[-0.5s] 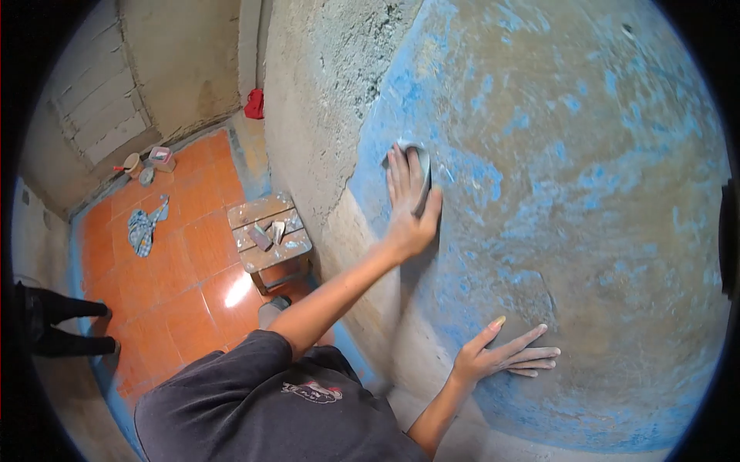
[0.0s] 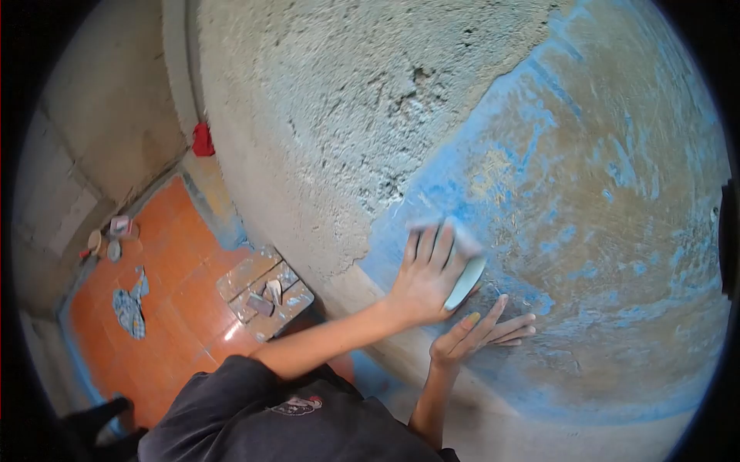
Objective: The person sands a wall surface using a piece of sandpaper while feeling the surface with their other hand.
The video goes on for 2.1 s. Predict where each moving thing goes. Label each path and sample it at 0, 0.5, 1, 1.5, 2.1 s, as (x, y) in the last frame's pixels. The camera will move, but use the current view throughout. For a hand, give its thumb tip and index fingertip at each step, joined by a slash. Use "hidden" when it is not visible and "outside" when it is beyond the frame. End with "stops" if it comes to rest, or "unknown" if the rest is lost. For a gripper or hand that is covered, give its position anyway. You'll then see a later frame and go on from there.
light blue folded sandpaper: (451, 256) (451, 280) (459, 289) (497, 324) (476, 342)
left hand: (469, 292)/(463, 243) (447, 309)/(465, 270) (427, 312)/(468, 298) (467, 328)/(501, 304) (459, 292)/(485, 267)
right hand: (473, 318)/(506, 296) (445, 336)/(469, 310) (416, 320)/(444, 302) (469, 306)/(513, 311) (454, 319)/(492, 337)

